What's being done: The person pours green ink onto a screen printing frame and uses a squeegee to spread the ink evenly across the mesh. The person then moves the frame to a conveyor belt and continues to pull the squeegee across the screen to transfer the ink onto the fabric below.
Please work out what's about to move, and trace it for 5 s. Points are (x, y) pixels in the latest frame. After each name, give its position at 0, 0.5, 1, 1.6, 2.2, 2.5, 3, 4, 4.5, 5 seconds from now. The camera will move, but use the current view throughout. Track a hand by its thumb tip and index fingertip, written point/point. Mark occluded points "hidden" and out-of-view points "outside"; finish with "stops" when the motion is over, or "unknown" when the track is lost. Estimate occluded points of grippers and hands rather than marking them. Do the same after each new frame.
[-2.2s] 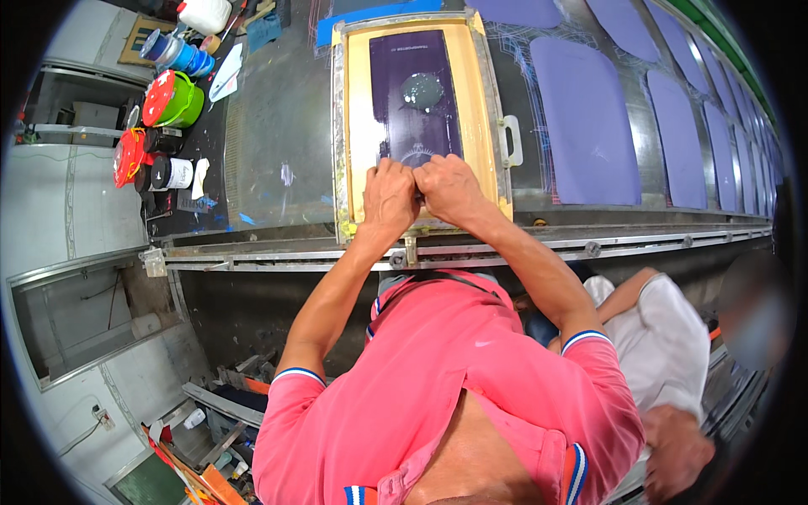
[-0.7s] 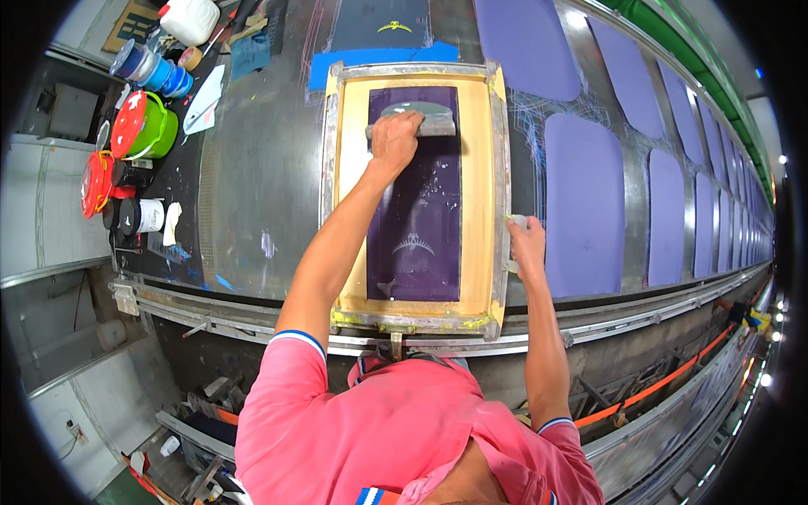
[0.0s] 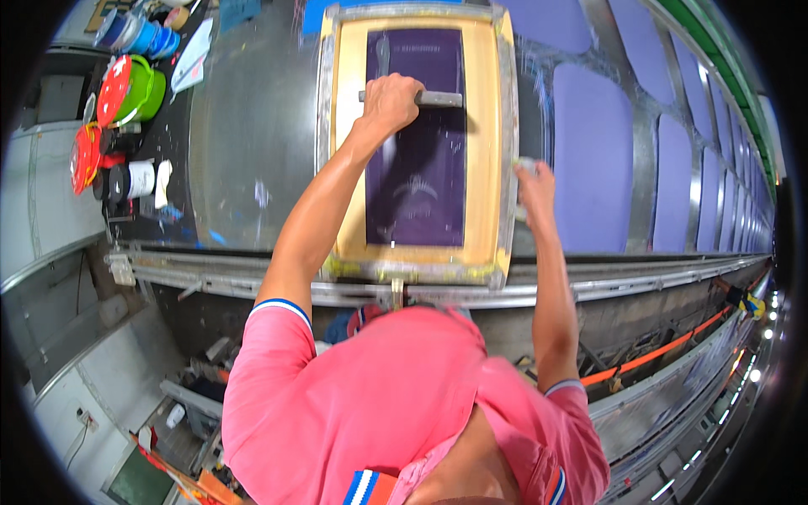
screen printing frame with purple mesh: (415, 136) (415, 137) (424, 139) (195, 241) (109, 320) (99, 313) (85, 263) (81, 224) (69, 163) (81, 117)
flat gray squeegee: (414, 98) (405, 272) (333, 193) (164, 359) (127, 369) (109, 358) (85, 301) (70, 252) (52, 184) (64, 114)
left hand: (406, 100)/(421, 94) (397, 279)/(411, 262) (338, 203)/(308, 175) (151, 371)/(158, 342) (124, 380)/(123, 369) (106, 362)/(107, 352) (78, 306)/(82, 296) (64, 258)/(69, 244) (46, 185)/(52, 177) (59, 110)/(66, 106)
right hand: (516, 167)/(519, 172) (509, 155)/(510, 159) (543, 153)/(540, 148) (306, 185)/(297, 109) (101, 265)/(94, 252) (95, 269)/(92, 260) (90, 235)/(88, 222) (96, 218)/(94, 204) (85, 168)/(87, 152) (88, 148)/(94, 137)

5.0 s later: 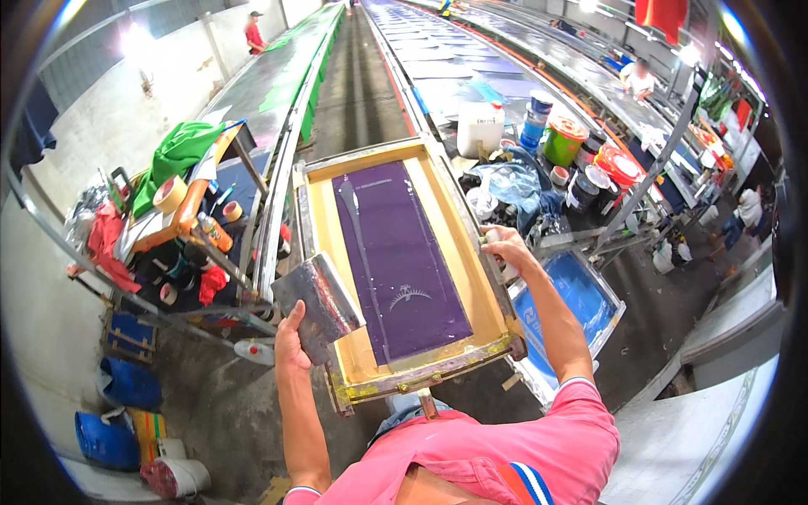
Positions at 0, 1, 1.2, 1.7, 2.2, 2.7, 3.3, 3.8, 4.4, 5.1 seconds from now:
screen printing frame with purple mesh: (400, 260) (363, 114) (391, 100) (452, 93) (471, 115) (465, 112) (470, 126) (465, 114) stops
flat gray squeegee: (318, 306) (312, 116) (342, 96) (415, 78) (442, 95) (440, 83) (429, 106) (477, 108) (496, 108) (452, 110)
left hand: (300, 300)/(310, 296) (306, 111)/(311, 116) (337, 90)/(342, 96) (409, 74)/(413, 78) (441, 89)/(445, 95) (437, 79)/(442, 84) (427, 103)/(431, 107) (473, 103)/(476, 106) (488, 104)/(492, 108) (449, 105)/(453, 110)
right hand: (482, 247)/(478, 229) (407, 111)/(411, 106) (429, 105)/(436, 101) (477, 116)/(484, 118) (492, 140)/(494, 146) (485, 140)/(487, 147) (482, 138)/(484, 144) (480, 111)/(480, 112) (496, 112)/(496, 113) (455, 113)/(455, 113)

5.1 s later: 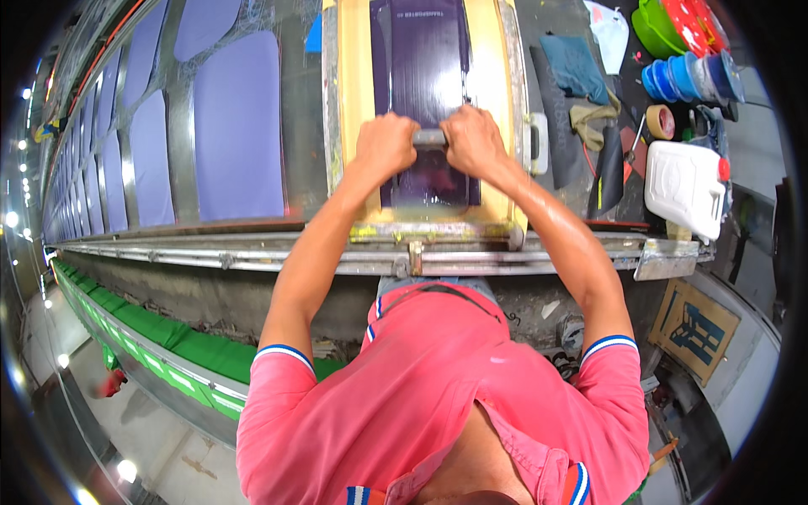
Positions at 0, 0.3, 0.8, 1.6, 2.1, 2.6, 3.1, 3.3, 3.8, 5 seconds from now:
screen printing frame with purple mesh: (424, 101) (424, 101) (424, 101) (432, 94) (273, 106) (251, 122) (265, 121) (251, 126) stops
flat gray squeegee: (429, 138) outside (430, 75) (435, 200) (284, 204) (247, 217) (250, 159) (250, 79) (254, 25) (251, 33)
left hand: (402, 139)/(416, 132) (403, 2)/outside (404, 81)/(414, 77) (413, 207)/(424, 193) (269, 210)/(281, 194) (238, 225)/(244, 214) (240, 166)/(247, 154) (239, 89)/(248, 78) (237, 29)/(239, 28) (231, 38)/(237, 32)
right hand: (454, 138)/(450, 137) outside (455, 78)/(449, 77) (548, 97)/(549, 98) (383, 87)/(392, 89) (345, 101)/(357, 104) (341, 108)/(352, 111) (323, 103)/(341, 96) (263, 19)/(268, 16) (261, 25)/(264, 24)

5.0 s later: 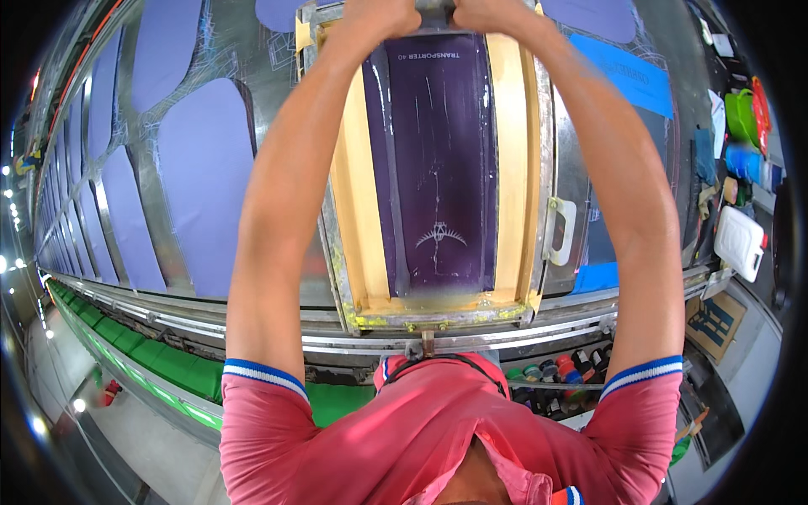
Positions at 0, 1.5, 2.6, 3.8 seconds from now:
screen printing frame with purple mesh: (433, 164) (433, 164) (421, 147) (258, 165)
flat gray squeegee: (434, 16) (436, 45) (437, 311) (251, 282)
left hand: (396, 12)/(399, 7) (403, 52)/(418, 41) (425, 314)/(430, 301) (246, 289)/(245, 274)
right hand: (461, 13)/(458, 12) (466, 50)/(461, 48) (590, 165)/(582, 175) (341, 168)/(354, 177)

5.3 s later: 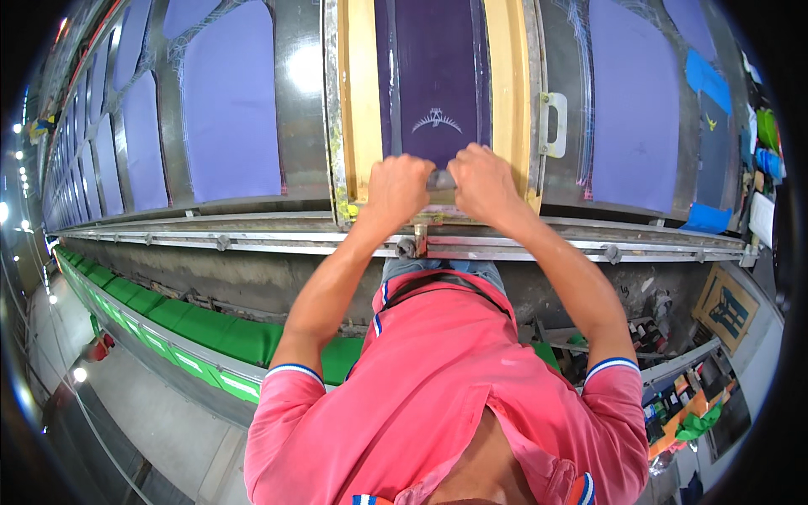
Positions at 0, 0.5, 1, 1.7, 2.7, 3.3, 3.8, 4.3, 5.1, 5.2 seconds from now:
screen printing frame with purple mesh: (434, 71) (434, 71) (434, 71) (434, 71) (432, 73) (285, 80) (248, 104) (238, 103) stops
flat gray squeegee: (441, 183) outside (442, 159) outside (436, 188) (314, 192) (254, 206) (247, 102) (252, 63) (250, 115)
left hand: (413, 178)/(428, 165) outside (415, 157)/(427, 151) outside (416, 196)/(430, 181) (297, 200)/(308, 184) (246, 215)/(247, 211) (235, 113)/(243, 103) (231, 74)/(241, 64) (232, 124)/(242, 115)
right hand: (464, 176)/(458, 171) outside (462, 155)/(458, 151) outside (553, 87)/(554, 90) (426, 60)/(427, 72) (357, 80)/(365, 88) (304, 60)/(326, 41) (261, 63)/(263, 56) (262, 111)/(262, 109)

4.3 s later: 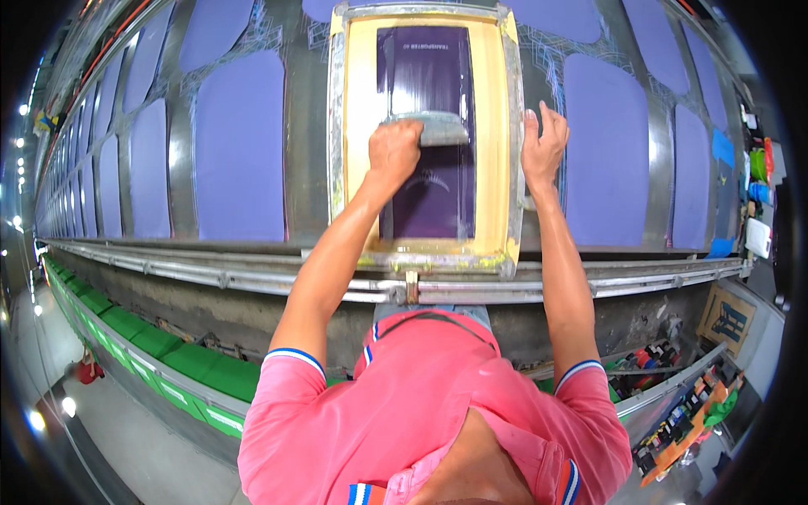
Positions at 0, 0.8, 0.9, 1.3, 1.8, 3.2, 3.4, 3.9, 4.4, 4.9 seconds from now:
screen printing frame with purple mesh: (425, 131) (425, 131) (425, 131) (425, 131) (425, 131) (425, 131) (425, 131) (425, 133) (338, 117) (255, 144)
flat gray squeegee: (425, 130) (440, 90) (436, 147) (430, 188) hidden (433, 60) (429, 155) (424, 237) (355, 238) (252, 233)
left hand: (407, 139)/(419, 130) (413, 93)/(423, 85) (410, 151)/(421, 144) (405, 190)/(419, 184) (410, 17)/(411, 16) (410, 52)/(414, 49) (403, 157)/(417, 149) (406, 243)/(419, 230) (341, 244)/(349, 232) (239, 240)/(250, 226)
right hand: (527, 115)/(541, 104) (453, 95)/(451, 87) (456, 148)/(452, 144) (454, 191)/(450, 187) (454, 21)/(455, 20) (454, 58)/(453, 54) (450, 155)/(446, 151) (528, 141)/(537, 142) (478, 116)/(482, 120) (356, 131)/(366, 138)

